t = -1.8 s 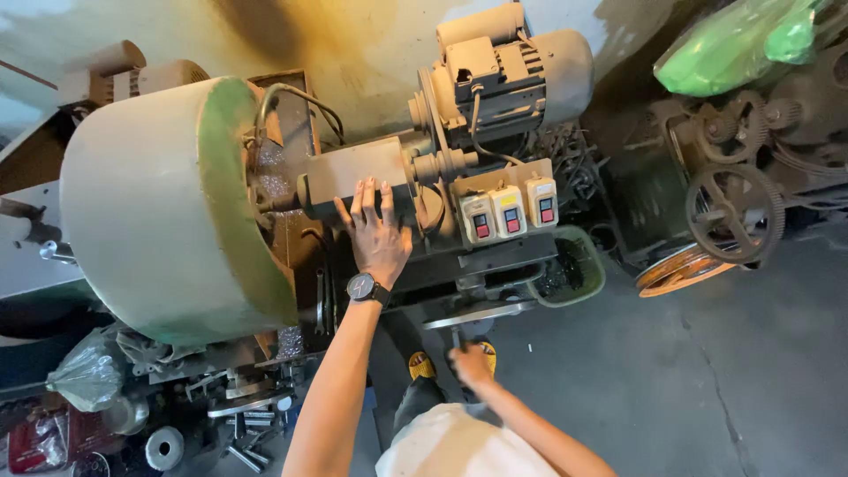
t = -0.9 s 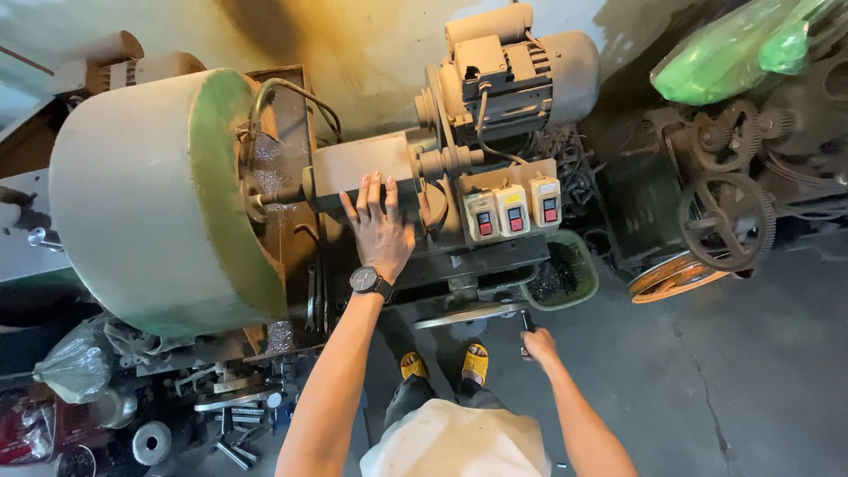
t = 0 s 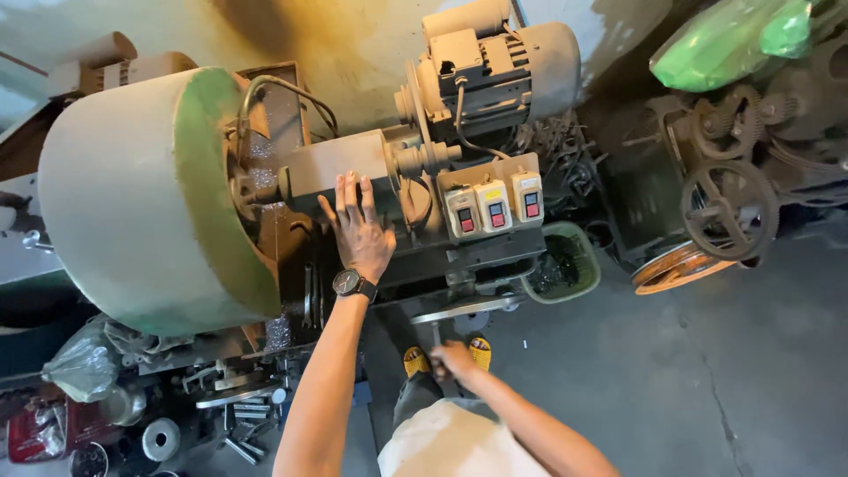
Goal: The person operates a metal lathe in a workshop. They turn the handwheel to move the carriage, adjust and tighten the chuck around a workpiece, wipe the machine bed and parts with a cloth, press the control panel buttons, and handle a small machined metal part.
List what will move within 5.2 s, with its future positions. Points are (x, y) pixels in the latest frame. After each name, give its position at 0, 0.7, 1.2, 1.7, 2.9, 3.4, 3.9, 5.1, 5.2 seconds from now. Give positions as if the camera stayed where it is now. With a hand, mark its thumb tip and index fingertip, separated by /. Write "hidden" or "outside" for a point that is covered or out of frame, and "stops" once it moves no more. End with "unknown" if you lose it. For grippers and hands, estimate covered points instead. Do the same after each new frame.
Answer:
right hand: (433, 350)/(436, 359) (516, 333)/(521, 339) (415, 353)/(419, 363) (513, 332)/(516, 336) (493, 340)/(495, 343) (523, 332)/(526, 338) (417, 356)/(420, 364) (432, 354)/(434, 355) (418, 344)/(419, 347)

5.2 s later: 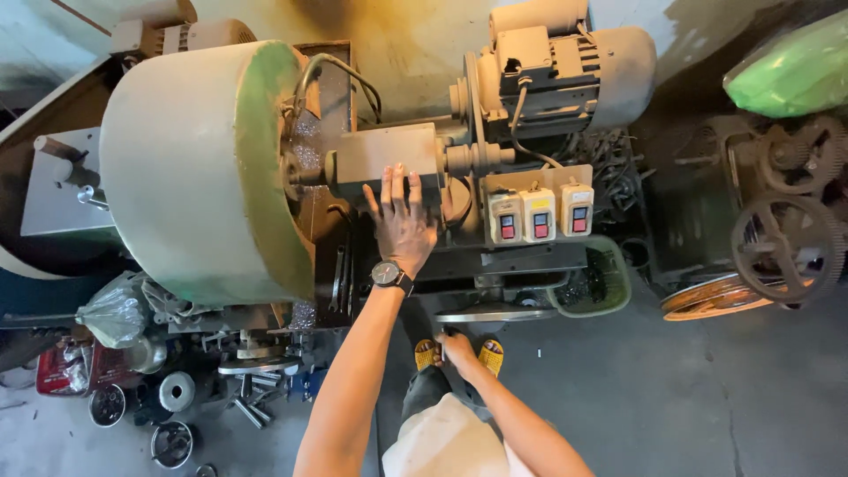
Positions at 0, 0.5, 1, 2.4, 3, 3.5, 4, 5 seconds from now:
lathe carriage with spindle, motor and switches: (468, 160) (471, 161) (474, 160) (468, 161) (473, 162) (481, 160) (475, 163) (486, 164)
left hand: (431, 211)/(412, 172) (434, 208)/(419, 171) (438, 211)/(421, 171) (433, 209)/(415, 174) (432, 211)/(420, 173) (444, 213)/(429, 171) (434, 213)/(420, 173) (446, 219)/(433, 174)
right hand: (435, 340)/(435, 343) (523, 334)/(526, 341) (518, 337)/(521, 346) (503, 342)/(506, 347) (463, 343)/(467, 347) (541, 332)/(542, 340) (445, 340)/(446, 350) (540, 339)/(543, 347)

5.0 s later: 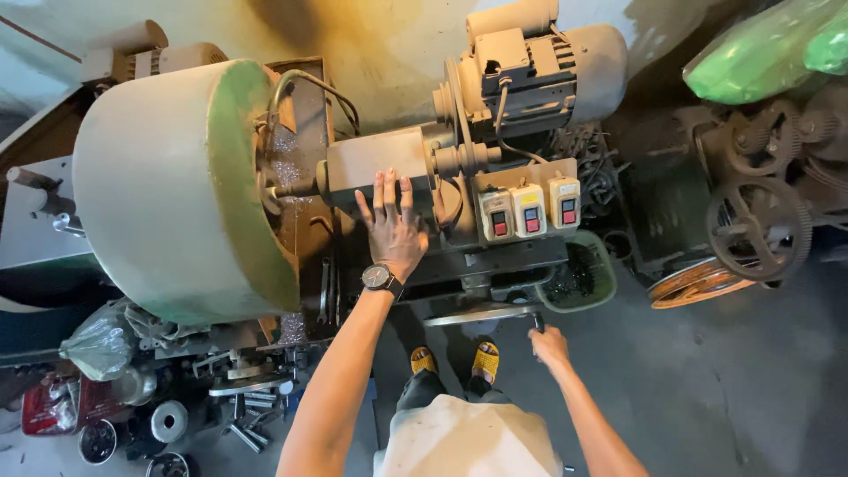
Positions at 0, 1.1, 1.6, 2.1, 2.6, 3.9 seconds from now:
lathe carriage with spindle, motor and switches: (456, 163) (448, 164) (440, 166) (438, 166) (445, 166) (463, 163)
left hand: (422, 221)/(403, 177) (419, 218)/(395, 179) (413, 219)/(387, 183) (413, 216)/(384, 183) (416, 225)/(393, 182) (478, 288)/(475, 255)
right hand: (531, 333)/(535, 341) (529, 326)/(532, 333) (456, 344)/(456, 350) (472, 347)/(475, 350) (530, 328)/(535, 341) (538, 329)/(540, 327)

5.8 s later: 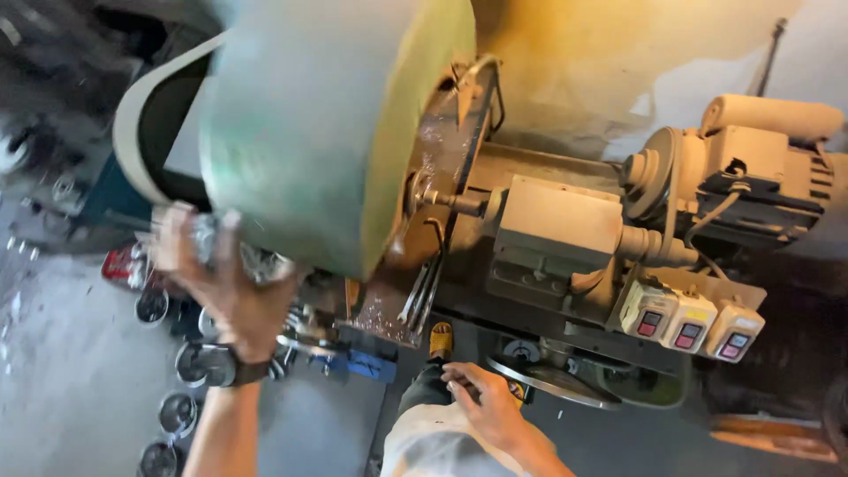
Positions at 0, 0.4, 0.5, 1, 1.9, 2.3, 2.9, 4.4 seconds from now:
metal handwheel with crank handle: (551, 382) (551, 382) (551, 382) (546, 393) (545, 401) (547, 392) (550, 386) (550, 386)
large curved green chuck guard: (331, 133) (382, 97) (399, 85) (463, 41) (422, 45) stops
lathe carriage with spindle, motor and switches: (639, 242) (639, 242) (639, 242) (639, 242) (631, 265) (680, 257) (707, 252) (707, 252)
right hand: (454, 387)/(448, 370) (463, 370)/(465, 354) (495, 390)/(500, 375) (577, 442)/(582, 439) (604, 439)/(595, 440) (485, 380)/(483, 378) (493, 382)/(495, 375) (413, 371)/(420, 377)

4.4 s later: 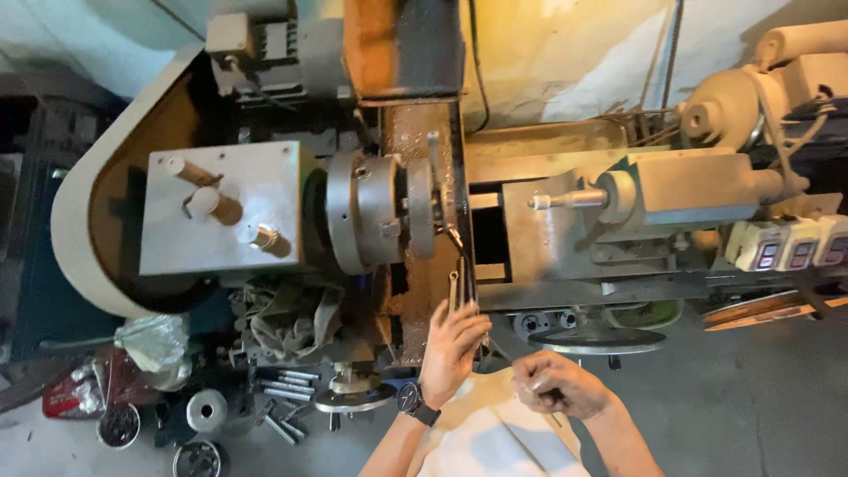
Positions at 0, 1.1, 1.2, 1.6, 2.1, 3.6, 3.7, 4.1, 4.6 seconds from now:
thin metal wire rod: (501, 355) (528, 284) (553, 252) (518, 6) (467, 30) (474, 53) hidden hidden hidden
left hand: (472, 336)/(481, 316) (518, 303)/(518, 286) (531, 267)/(526, 238) (360, 173)/(349, 156) (355, 172)/(353, 167) stops
right hand: (529, 387)/(536, 390) (553, 272)/(544, 263) (592, 233)/(589, 220) outside outside (475, 52)/(477, 48) (472, 77)/(475, 75) (476, 72)/(476, 70) (462, 66)/(469, 61)

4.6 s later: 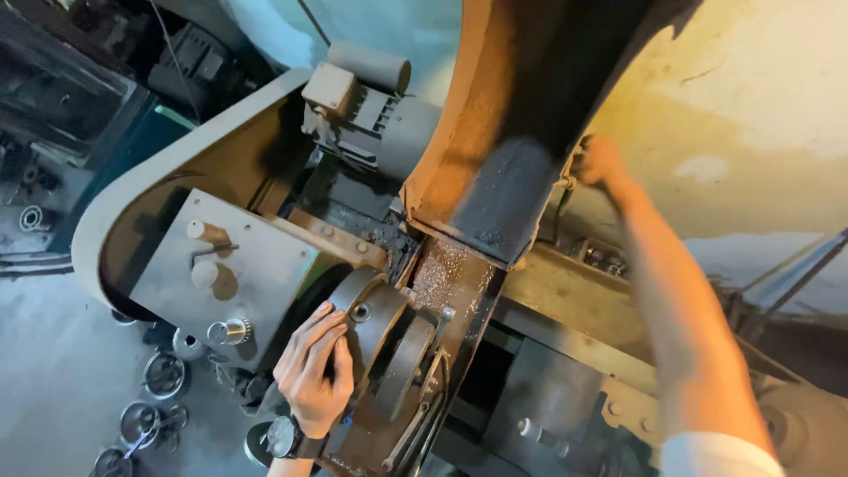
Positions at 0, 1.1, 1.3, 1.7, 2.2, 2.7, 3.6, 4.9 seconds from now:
thin metal wire rod: hidden outside outside (412, 431) (419, 444) stops
dirty grey-brown cloth: (239, 393) (239, 393) (239, 393) (239, 393) (239, 393) (207, 428) outside (454, 412)
left hand: (336, 330)/(339, 323) (354, 367)/(350, 363) (355, 369)/(353, 364) (326, 402)/(324, 392) (173, 422)/(174, 421) (192, 450)/(191, 436) outside (339, 426)/(338, 406)
right hand: (570, 166)/(580, 163) outside outside (393, 443)/(407, 448) outside outside/(267, 452) outside (437, 373)/(444, 343)

